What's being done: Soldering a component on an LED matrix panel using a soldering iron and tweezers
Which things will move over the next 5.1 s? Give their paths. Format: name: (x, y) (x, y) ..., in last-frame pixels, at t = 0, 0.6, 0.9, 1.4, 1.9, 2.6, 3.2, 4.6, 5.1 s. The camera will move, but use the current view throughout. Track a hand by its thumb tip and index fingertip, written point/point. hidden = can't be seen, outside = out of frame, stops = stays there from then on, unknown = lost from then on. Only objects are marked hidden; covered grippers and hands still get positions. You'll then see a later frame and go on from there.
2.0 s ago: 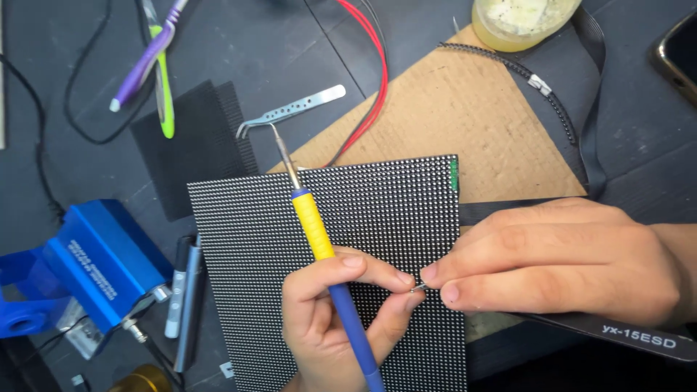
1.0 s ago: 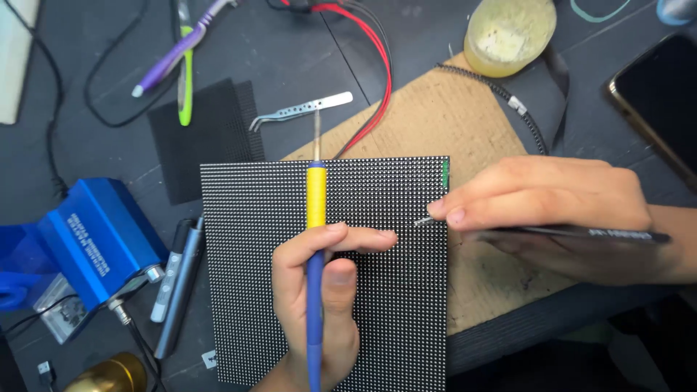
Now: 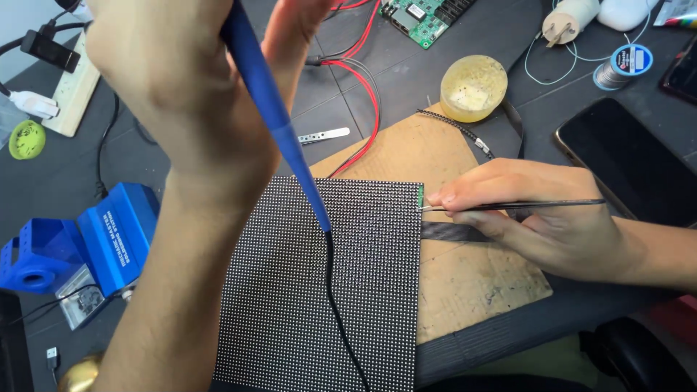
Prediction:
yellow and blue soldering iron: (256, 192) (317, 242) (341, 228) (305, 240) (173, 266) (182, 259) (177, 254) (192, 261) (262, 254)
black ESD tweezers: (514, 205) (493, 233) (485, 270) (491, 232) (436, 26) (424, 34) (424, 40) (435, 55) (515, 222)
right hand: (466, 221)/(448, 203) (455, 250)/(428, 232) (443, 270)/(426, 258) (456, 230)/(442, 212) (442, 43)/(466, 48) (438, 51)/(425, 50) (437, 54)/(424, 55) (438, 72)/(425, 55) (471, 207)/(460, 177)

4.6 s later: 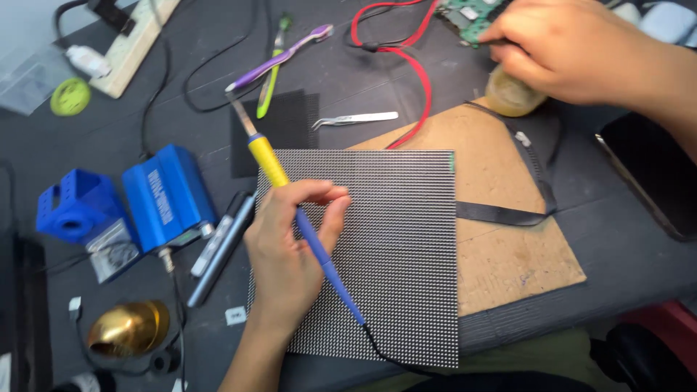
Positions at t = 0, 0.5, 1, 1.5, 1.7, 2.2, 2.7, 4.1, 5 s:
yellow and blue soldering iron: (283, 187) (360, 179) (411, 188) (420, 212) (415, 207) (424, 211) (425, 215) (401, 219) (398, 233)
black ESD tweezers: (499, 41) (565, 193) (558, 222) (555, 196) (559, 226) (562, 249) (562, 252) (540, 220) (525, 220)
left hand: (343, 198)/(331, 188) (425, 225)/(408, 203) (462, 216)/(453, 199) (465, 232)/(464, 221) (469, 228)/(462, 214) (481, 230)/(466, 221) (480, 230)/(468, 225) (449, 233)/(424, 217) (446, 236)/(420, 234)
right hand: (501, 56)/(488, 42) (524, 177)/(512, 152) (520, 217)/(501, 198) (518, 203)/(499, 185) (528, 225)/(505, 209) (518, 254)/(513, 226) (522, 252)/(512, 230) (512, 221)/(502, 206) (505, 228)/(488, 207)

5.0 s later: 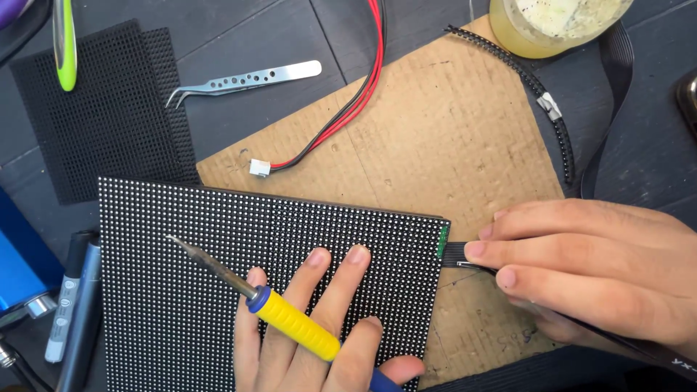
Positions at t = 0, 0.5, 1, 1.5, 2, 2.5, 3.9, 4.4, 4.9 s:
yellow and blue soldering iron: (329, 347) (331, 350) (328, 353) (336, 382) (346, 374) (356, 366) (356, 354) stops
black ESD tweezers: (583, 326) (580, 326) (580, 339) outside outside (463, 368) (473, 376) stops
black LED matrix panel: (265, 343) (267, 345) (264, 350) (252, 348) (259, 343) (270, 344) (278, 349) stops
left hand: (421, 372)/(375, 322) (419, 375)/(372, 327) (415, 378)/(369, 338) outside (419, 377)/outside (428, 370)/outside (439, 376)/outside (435, 371)/outside (435, 371)/outside
right hand: (535, 321)/(503, 280) (538, 327)/(506, 282) (540, 344)/(502, 297) outside/(482, 366) outside/(482, 375) outside/(488, 379) outside/(498, 389) stops

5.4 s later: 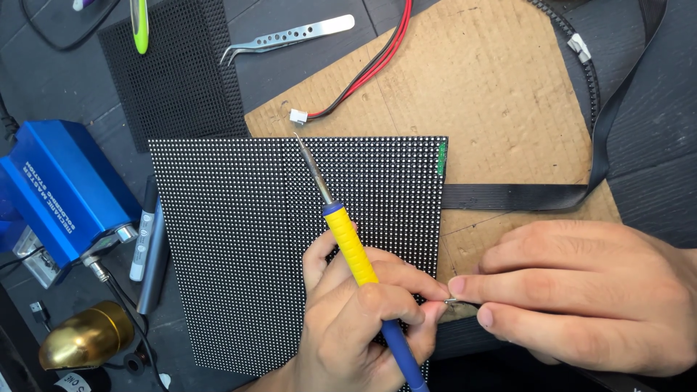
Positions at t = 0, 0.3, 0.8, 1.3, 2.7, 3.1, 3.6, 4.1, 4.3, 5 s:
yellow and blue soldering iron: (368, 280) (368, 279) (368, 280) (368, 280) (370, 279) (371, 278) (370, 277) (370, 277) (371, 276) (350, 322)
black ESD tweezers: (470, 304) (567, 360) (567, 360) (571, 360) (572, 359) (571, 358) (569, 359) (569, 359) (571, 359) (654, 282)
left hand: (437, 300)/(412, 320) (437, 299)/(412, 320) (438, 297)/(412, 321) (439, 299)/(414, 320) (440, 300)/(415, 321) (442, 300)/(416, 319) (446, 299)/(416, 321) (446, 299)/(416, 319) (447, 299)/(417, 316) (448, 374)/(416, 344)
right hand: (511, 336)/(490, 316) (511, 337)/(489, 313) (507, 337)/(491, 312) (513, 339)/(495, 312) (519, 335)/(495, 310) (520, 335)/(496, 310) (523, 338)/(495, 311) (521, 337)/(498, 313) (521, 336)/(498, 311) (555, 274)/(533, 248)

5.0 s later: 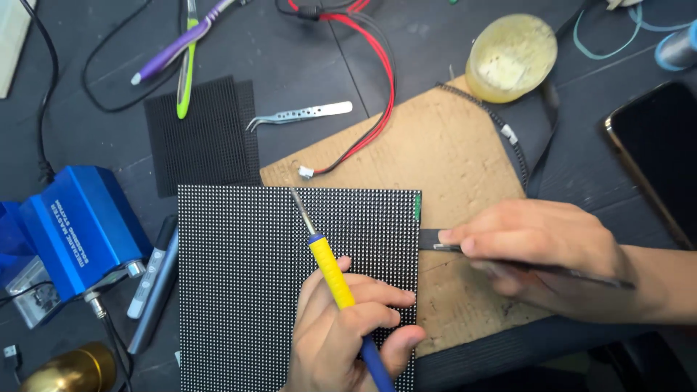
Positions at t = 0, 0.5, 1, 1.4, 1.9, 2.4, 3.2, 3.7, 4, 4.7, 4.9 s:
yellow and blue soldering iron: (345, 303) (266, 308) (359, 275) (347, 253) (326, 239) (331, 239) (322, 246) (331, 244) (337, 245) (347, 238) (355, 242)
black ESD tweezers: (539, 267) (521, 230) (513, 240) (504, 237) (494, 242) (493, 246) (480, 244) (486, 248) (484, 248) (512, 252) (513, 252)
black LED matrix panel: (297, 303) (297, 302) (294, 304) (292, 294) (287, 281) (290, 272) (286, 254) (286, 242) stops
left hand: (414, 333)/(392, 321) (326, 391)/(284, 310) (380, 301)/(366, 277) (353, 274)/(357, 260) (296, 263)/(334, 260) (306, 263)/(342, 255) (301, 262)/(330, 261) (309, 260)/(341, 261) (316, 259)/(346, 261) (309, 261)/(348, 254) (327, 260)/(356, 258)
right hand: (485, 269)/(468, 249) (472, 237)/(460, 219) (469, 238)/(454, 227) (465, 243)/(447, 227) (471, 247)/(444, 232) (469, 252)/(447, 236) (462, 251)/(449, 236) (463, 249)/(454, 243) (463, 249)/(454, 243) (475, 253)/(451, 233) (479, 257)/(455, 236)

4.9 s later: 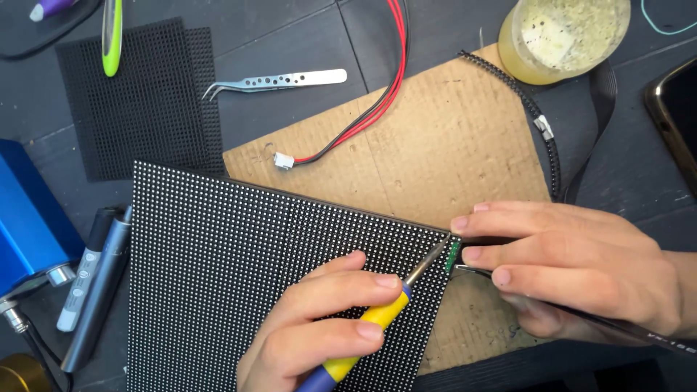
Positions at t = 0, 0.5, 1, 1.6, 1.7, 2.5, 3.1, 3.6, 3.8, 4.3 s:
yellow and blue soldering iron: (375, 317) (386, 325) (395, 333) (398, 338) (398, 338) (398, 343) stops
black ESD tweezers: (577, 314) (582, 334) (580, 340) (498, 284) (498, 284) (496, 282) (494, 282) (493, 280) (581, 339) (580, 338)
left hand: (335, 358)/(374, 337) (355, 377)/(383, 347) (380, 365)/(390, 358) (405, 359)/(405, 364) (404, 359)/(406, 363) (398, 361)/(407, 363) (395, 356)/(405, 363) (390, 358)/(404, 362) (389, 359)/(406, 363) (395, 366)/(403, 367)
right hand: (524, 308)/(496, 279) (521, 324)/(502, 288) (528, 324)/(510, 289) (539, 327)/(516, 300) (538, 326)/(516, 300) (538, 329)/(516, 297) (536, 327)/(512, 294) (533, 322)/(510, 291) (528, 319)/(511, 289) (525, 321)/(509, 289)

